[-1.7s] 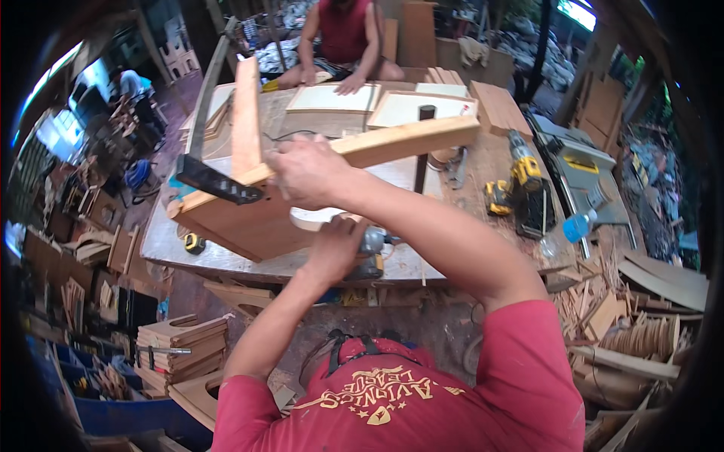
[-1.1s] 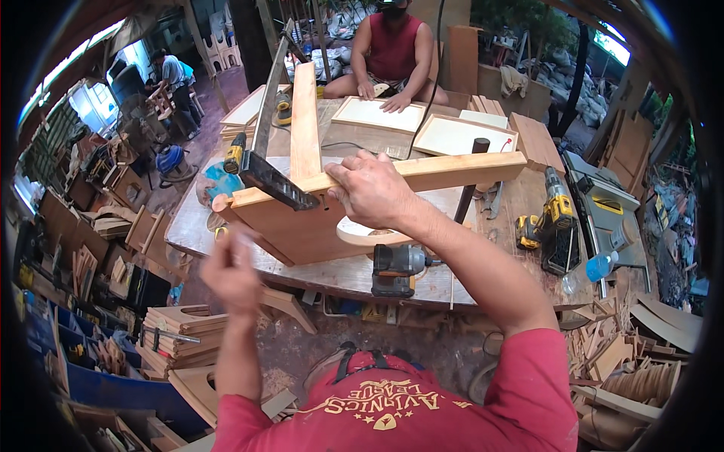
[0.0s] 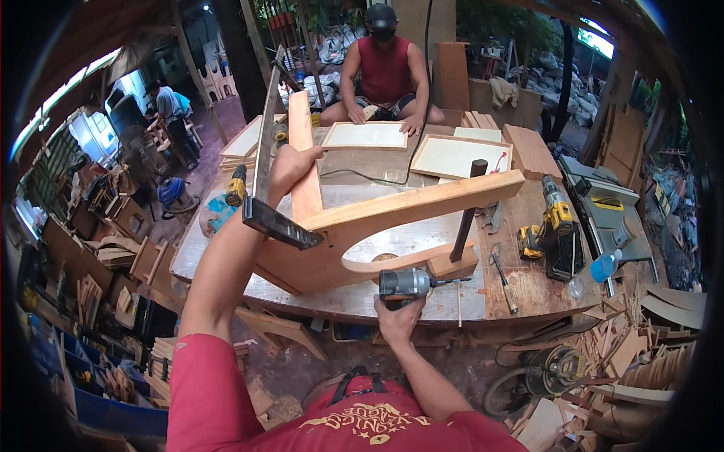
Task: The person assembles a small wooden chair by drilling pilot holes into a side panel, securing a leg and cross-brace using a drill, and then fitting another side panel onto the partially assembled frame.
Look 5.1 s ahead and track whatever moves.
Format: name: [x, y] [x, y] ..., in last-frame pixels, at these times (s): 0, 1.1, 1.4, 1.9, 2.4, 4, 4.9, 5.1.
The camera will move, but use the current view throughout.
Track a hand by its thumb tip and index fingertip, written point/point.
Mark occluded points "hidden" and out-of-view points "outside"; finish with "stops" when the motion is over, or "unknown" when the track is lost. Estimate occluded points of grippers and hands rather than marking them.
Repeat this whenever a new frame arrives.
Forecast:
grey impact driver: [404, 285] [405, 346] [398, 344] [390, 342] [390, 338] [388, 338] [377, 332] [375, 334]
right hand: [381, 303]/[416, 288] [381, 353]/[386, 340] [377, 351]/[384, 335] [373, 349]/[381, 334] [375, 341]/[387, 318] [372, 340]/[387, 316] [360, 338]/[371, 321] [358, 335]/[368, 317]

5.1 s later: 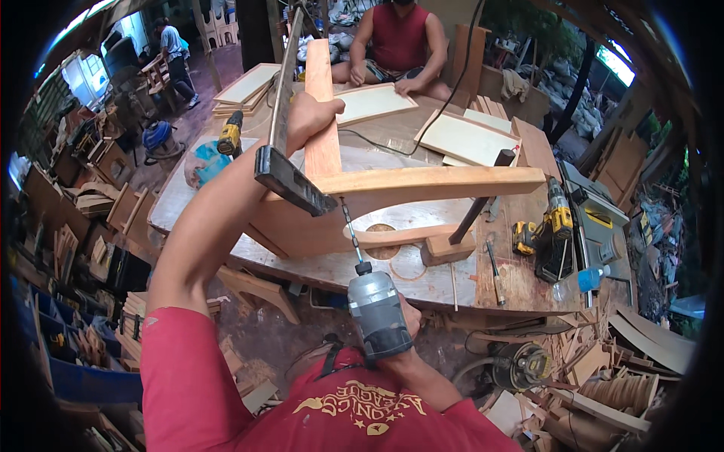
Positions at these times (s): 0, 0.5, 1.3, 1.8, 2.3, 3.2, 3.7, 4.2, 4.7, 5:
wooden chair side panel with cross-brace: [328, 215] [330, 215] [332, 216] [331, 222] [325, 214] [339, 209] [366, 244] [374, 233] [350, 225] [328, 219]
grey impact driver: [378, 314] [377, 301] [379, 307] [382, 310] [378, 306] [514, 333] [534, 280] [532, 269] stops
long bar clamp with blue handle: [281, 104] [281, 104] [281, 104] [281, 104] [275, 113] [265, 79] [228, 113] [216, 173] [172, 208] [163, 192]
thin wooden dowel: [455, 287] [455, 287] [455, 287] [455, 287] [455, 287] [455, 287] [455, 287] [455, 287] [455, 287] [473, 295]
left hand: [340, 105]/[320, 113] [342, 106]/[322, 111] [340, 108]/[324, 113] [340, 111]/[323, 116] [334, 109]/[320, 111] [317, 109]/[302, 108] [317, 127]/[303, 125] [331, 196]/[300, 163] [305, 231]/[266, 199] [288, 226]/[254, 192]
right hand: [356, 313]/[370, 294] [353, 300]/[367, 278] [356, 308]/[373, 275] [361, 314]/[381, 274] [355, 308]/[376, 271] [483, 329]/[498, 320] [518, 284]/[528, 276] [523, 272]/[529, 266] [516, 305]/[538, 296] [453, 303]/[462, 297]

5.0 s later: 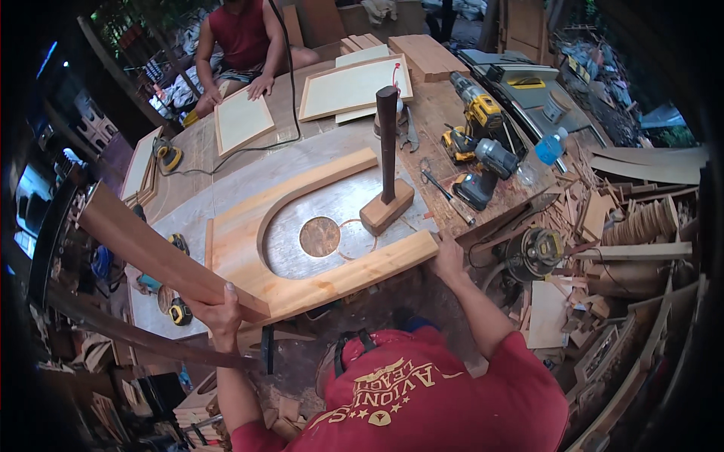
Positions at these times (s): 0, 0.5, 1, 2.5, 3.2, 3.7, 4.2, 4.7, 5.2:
wooden chair side panel with cross-brace: [247, 260] [237, 239] [236, 249] [232, 264] [232, 264] [232, 264] [242, 257] [261, 253] [270, 243]
long bar clamp with blue handle: [119, 330] [129, 313] [141, 302] [141, 253] [110, 270] [100, 285] [113, 305] [135, 317] [141, 376]
thin wooden dowel: [437, 234] [425, 219] [426, 226] stops
left hand: [225, 285]/[180, 275] [253, 272]/[211, 264] [257, 288]/[225, 266] [192, 325]/[207, 306] [179, 324]/[200, 307] [173, 323]/[197, 310] [212, 335]/[223, 317] [213, 354]/[228, 346] [197, 401]/[221, 402]
right hand: [425, 248]/[431, 237] [441, 225]/[443, 219] [452, 222]/[467, 199] unknown

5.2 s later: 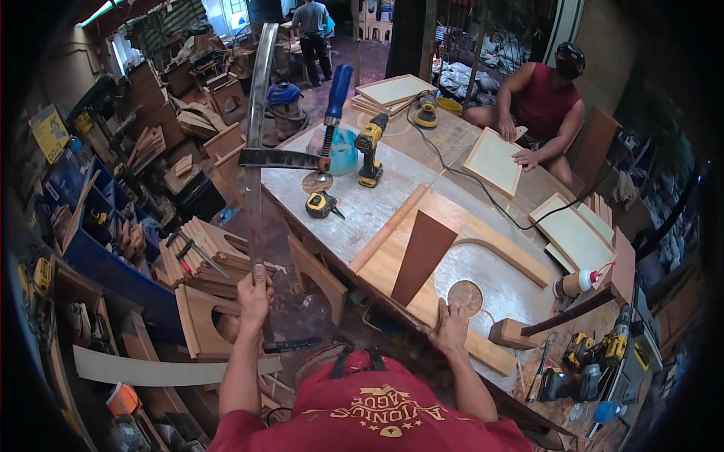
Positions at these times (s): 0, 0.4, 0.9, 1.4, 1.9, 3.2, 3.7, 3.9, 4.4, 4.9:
wooden chair side panel with cross-brace: [436, 260] [428, 257] [438, 257] [434, 255] [426, 257] [453, 263] [446, 254] [438, 247] stops
long bar clamp with blue handle: [253, 198] [248, 195] [273, 177] [277, 171] [275, 181] stops
wooden mallet with dark handle: [541, 325] [541, 325] [541, 325] [541, 325] [541, 325] [541, 325] [557, 329] [563, 329] [569, 329] [569, 329]
left hand: [258, 264]/[267, 286] [250, 211]/[258, 229] [273, 189]/[272, 205] [274, 197]/[263, 196] [342, 306]/[340, 269] [411, 265]/[434, 225] [417, 257]/[436, 191] [419, 256]/[435, 194] [422, 210]/[429, 187] [425, 210]/[431, 186]
right hand: [419, 330]/[443, 301] [422, 331]/[447, 305] [419, 336]/[442, 316] [418, 334]/[446, 304] [411, 339]/[430, 310] [545, 334]/[563, 340] [562, 316]/[574, 315] [567, 320]/[582, 321] [577, 321]/[592, 322] [573, 336]/[589, 336]

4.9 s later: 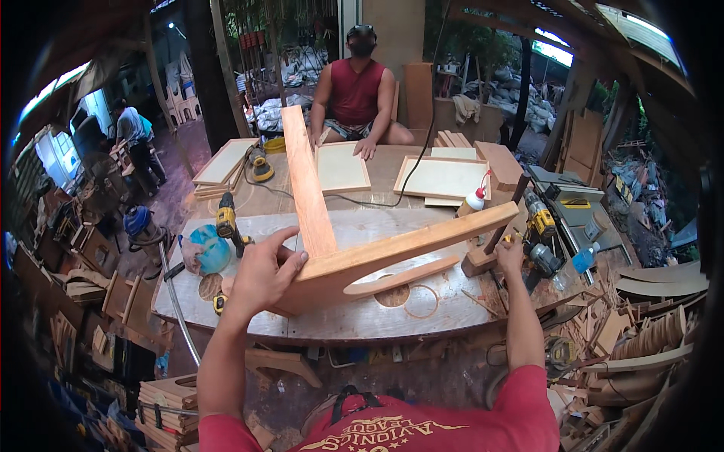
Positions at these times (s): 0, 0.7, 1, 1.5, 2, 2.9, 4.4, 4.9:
wooden chair side panel with cross-brace: [337, 271] [333, 266] [333, 272] [332, 271] [337, 270] [335, 265] [320, 266] [329, 270]
left hand: [302, 255]/[295, 233] [257, 286]/[244, 263] [248, 304]/[223, 282] [259, 295]/[235, 279] [245, 296]/[245, 287] [251, 282]/[250, 280] [303, 211]/[270, 226] [310, 212]/[281, 227]
right hand: [500, 245]/[514, 233] [383, 258]/[400, 224] [385, 258]/[404, 228] [393, 259]/[404, 225] [393, 256]/[399, 218] [393, 253]/[396, 215] [433, 332]/[437, 318] [444, 372]/[450, 375]

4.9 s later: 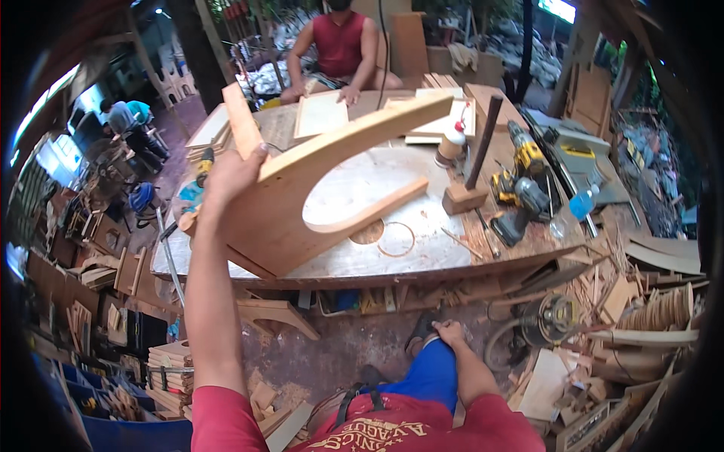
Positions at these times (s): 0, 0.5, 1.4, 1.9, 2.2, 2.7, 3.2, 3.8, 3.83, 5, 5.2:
wooden chair side panel with cross-brace: [288, 203] [286, 197] [285, 194] [285, 198] [285, 197] [284, 198] [279, 198] [277, 193] [278, 192] [277, 207] [276, 208]
left hand: [262, 146]/[243, 166] [261, 145]/[245, 167] [258, 146]/[245, 164] [258, 146]/[244, 164] [259, 144]/[245, 164] [259, 144]/[241, 165] [251, 144]/[237, 163] [246, 141]/[237, 160] [246, 141]/[236, 160] [246, 156]/[233, 175] [247, 155]/[236, 174]
right hand: [434, 323]/[441, 327] [424, 316]/[441, 315] [421, 307]/[435, 309] [421, 311]/[437, 309] [423, 310]/[436, 313] [422, 314]/[430, 312] [417, 311]/[428, 312] [450, 323]/[452, 322] [459, 323]/[460, 321] [530, 234]/[534, 234] [544, 249]/[546, 247]

